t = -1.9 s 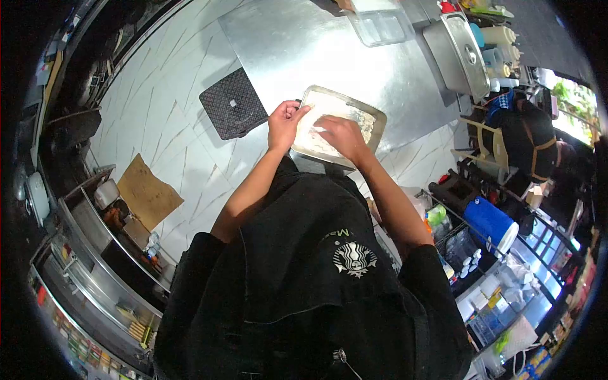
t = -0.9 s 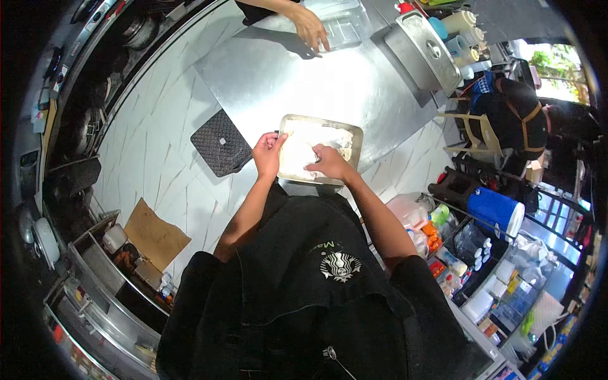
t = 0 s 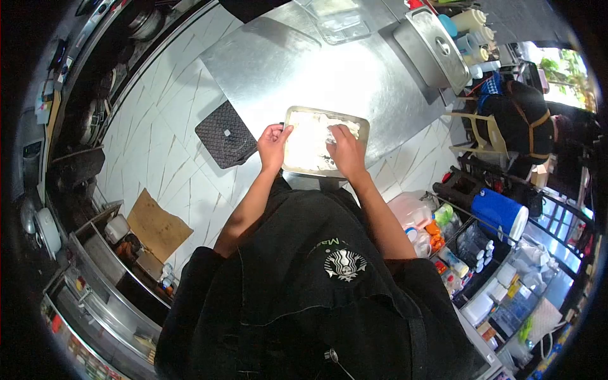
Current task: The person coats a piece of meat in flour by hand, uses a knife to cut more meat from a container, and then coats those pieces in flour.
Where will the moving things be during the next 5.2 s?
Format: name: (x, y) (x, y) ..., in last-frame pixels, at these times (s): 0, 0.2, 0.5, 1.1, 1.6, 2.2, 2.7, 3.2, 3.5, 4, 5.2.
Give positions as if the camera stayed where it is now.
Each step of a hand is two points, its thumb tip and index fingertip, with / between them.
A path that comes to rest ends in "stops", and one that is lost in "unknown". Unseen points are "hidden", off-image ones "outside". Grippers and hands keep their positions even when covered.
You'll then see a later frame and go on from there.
flour-coated chicken piece: (330, 136) (335, 139) (333, 139) (324, 139) (323, 154) (306, 136) (320, 151) (333, 148) (326, 143) (329, 149) (332, 131)
left hand: (291, 128)/(285, 129) (291, 128)/(284, 129) (290, 128)/(285, 130) (291, 128)/(284, 128) (290, 129)/(285, 130) (291, 128)/(284, 129) (290, 129)/(285, 130) (291, 128)/(285, 129) (291, 128)/(285, 130) (290, 127)/(285, 128) (291, 121)/(287, 115)
right hand: (330, 143)/(332, 129) (332, 143)/(340, 129) (329, 142)/(337, 133) (325, 148)/(328, 136) (323, 163)/(325, 152) (304, 135)/(306, 127) (324, 159)/(321, 148) (332, 156)/(335, 139) (321, 149)/(330, 135) (325, 155)/(329, 142) (336, 139)/(346, 129)

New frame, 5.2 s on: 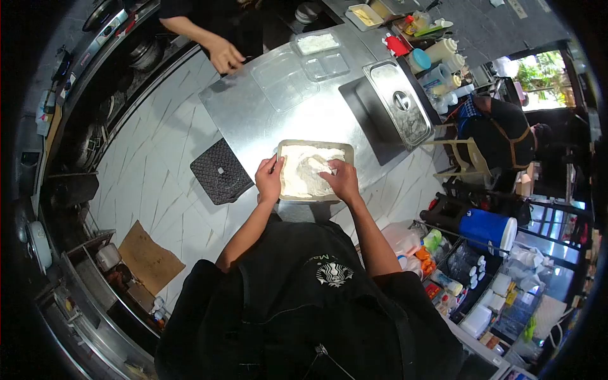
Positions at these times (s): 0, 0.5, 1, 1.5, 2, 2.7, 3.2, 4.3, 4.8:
rectangular metal tray of flour: (314, 171) (305, 164) (293, 147) stops
flour-coated chicken piece: (319, 167) (305, 155) (294, 130) (291, 130) (291, 135) (300, 137) stops
steel pan lid with handle: (400, 103) (400, 103) (400, 103) (400, 103) (400, 103) (400, 103) (400, 103) (405, 104) (453, 87)
left hand: (282, 159)/(279, 154) (274, 146)/(271, 143) (247, 137)/(247, 134) (213, 204)/(218, 203) (240, 232)/(243, 233) (234, 225)/(236, 225) (224, 220)/(227, 220) (287, 266)/(285, 262) (299, 242)/(297, 241)
right hand: (323, 174)/(332, 165) (309, 162)/(311, 162) (300, 130)/(301, 131) (298, 126)/(300, 129) (292, 138)/(297, 138) (334, 142)/(340, 131) (315, 164)/(318, 150) (420, 80)/(407, 73) (472, 74)/(459, 67)

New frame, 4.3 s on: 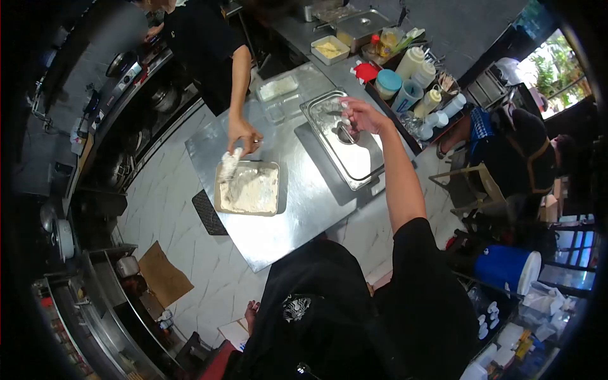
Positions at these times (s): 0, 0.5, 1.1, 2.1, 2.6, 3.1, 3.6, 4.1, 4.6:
steel pan lid with handle: (345, 136) (398, 102) (387, 126) (380, 135) (375, 128) (377, 127) (379, 126) (383, 121) hidden
left hand: (246, 294)/(249, 291) (262, 275)/(264, 274) (310, 274)/(313, 273) (318, 140)/(322, 151) (329, 172)/(337, 180) (313, 197)/(325, 200) (317, 183)/(310, 185) (301, 195)/(299, 200) (249, 309)/(251, 307)
right hand: (348, 106)/(338, 102) (412, 78)/(397, 75) (378, 114)/(377, 115) (374, 124)/(373, 116) (369, 116)/(371, 106) (368, 117)/(371, 103) (371, 112)/(374, 98) (343, 149)/(338, 131) (291, 180)/(292, 158)

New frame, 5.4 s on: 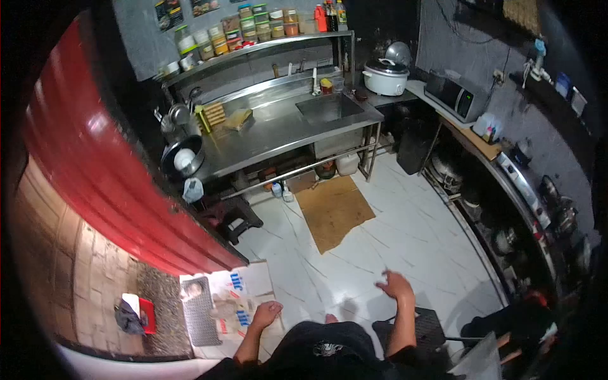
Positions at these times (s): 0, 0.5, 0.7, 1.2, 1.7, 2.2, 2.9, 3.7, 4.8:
white-handled kitchen knife: (290, 69) (290, 69) (290, 69) (288, 66) (294, 63) (301, 59) (347, 103) (452, 170) (517, 244)
left hand: (278, 307)/(278, 308) (261, 262)/(264, 265) (260, 210)/(263, 212) (259, 168)/(263, 170) (262, 160)/(264, 165) (265, 117)/(268, 125) (340, 103)/(340, 107) (453, 167)/(446, 169) (513, 242)/(508, 244)
right hand: (375, 285)/(384, 275) (311, 157)/(315, 154) (311, 126)/(315, 124) (288, 67)/(291, 67) (287, 68)/(291, 67) (308, 56)/(310, 55) (344, 108)/(351, 108) (443, 173)/(454, 173) (520, 233)/(517, 245)

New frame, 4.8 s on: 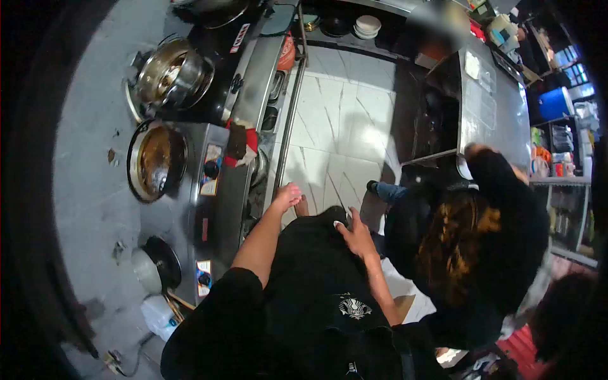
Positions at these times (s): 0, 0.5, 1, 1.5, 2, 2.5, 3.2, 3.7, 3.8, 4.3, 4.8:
white-handled kitchen knife: (342, 205) (359, 132) (366, 91) (368, 89) (364, 86) (318, 85) (303, 84) (304, 82) (304, 81) (308, 82) (333, 76)
small empty steel tray: (276, 85) (276, 85) (276, 85) (271, 74) (273, 77) (271, 75) (269, 86) (271, 85) (272, 85) (277, 83) (285, 85)
left hand: (292, 181)/(298, 188) (296, 113)/(293, 116) (276, 100)/(272, 102) (283, 86)/(280, 88) (272, 85)/(271, 85) (270, 78)/(267, 83) (263, 88)/(256, 90) (265, 86)/(262, 90) (269, 86)/(269, 90) (271, 79)/(271, 83) (282, 83)/(275, 86)
right hand: (339, 225)/(354, 209) (364, 118)/(377, 113) (368, 96)/(375, 92) (368, 93)/(376, 91) (366, 91)/(373, 89) (324, 91)/(323, 88) (305, 90)/(305, 86) (306, 89)/(308, 86) (305, 88)/(307, 84) (311, 89)/(313, 85) (335, 81)/(339, 82)

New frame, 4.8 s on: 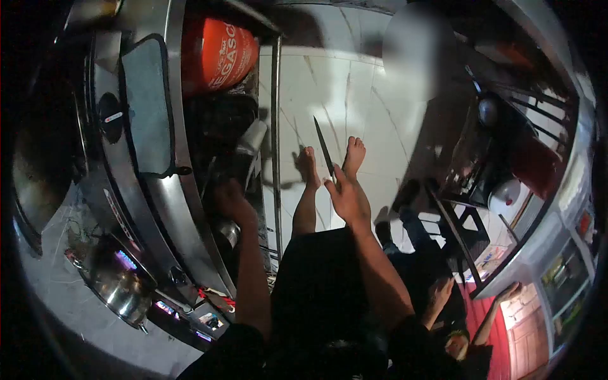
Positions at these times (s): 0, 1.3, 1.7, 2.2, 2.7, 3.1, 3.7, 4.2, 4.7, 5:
white-handled kitchen knife: (325, 154) (373, 344) (360, 359) (363, 372) outside outside (392, 377) (391, 378) outside outside
small empty steel tray: (245, 152) (338, 294) (382, 349) (401, 371) (384, 365) stops
raw chicken leg piece: hidden hidden hidden hidden hidden hidden (424, 370) (425, 366) outside outside
left hand: (236, 182)/(228, 181) (343, 295)/(336, 295) (385, 326)/(383, 326) (406, 374)/(407, 373) (390, 368)/(390, 367) (408, 379)/(407, 379) (422, 370)/(425, 370) (426, 367)/(427, 366) outside outside
right hand: (327, 181)/(337, 164) (362, 349)/(367, 343) (356, 361)/(357, 358) (365, 373)/(356, 372) outside outside (398, 376)/(392, 377) (391, 378)/(389, 379) outside outside

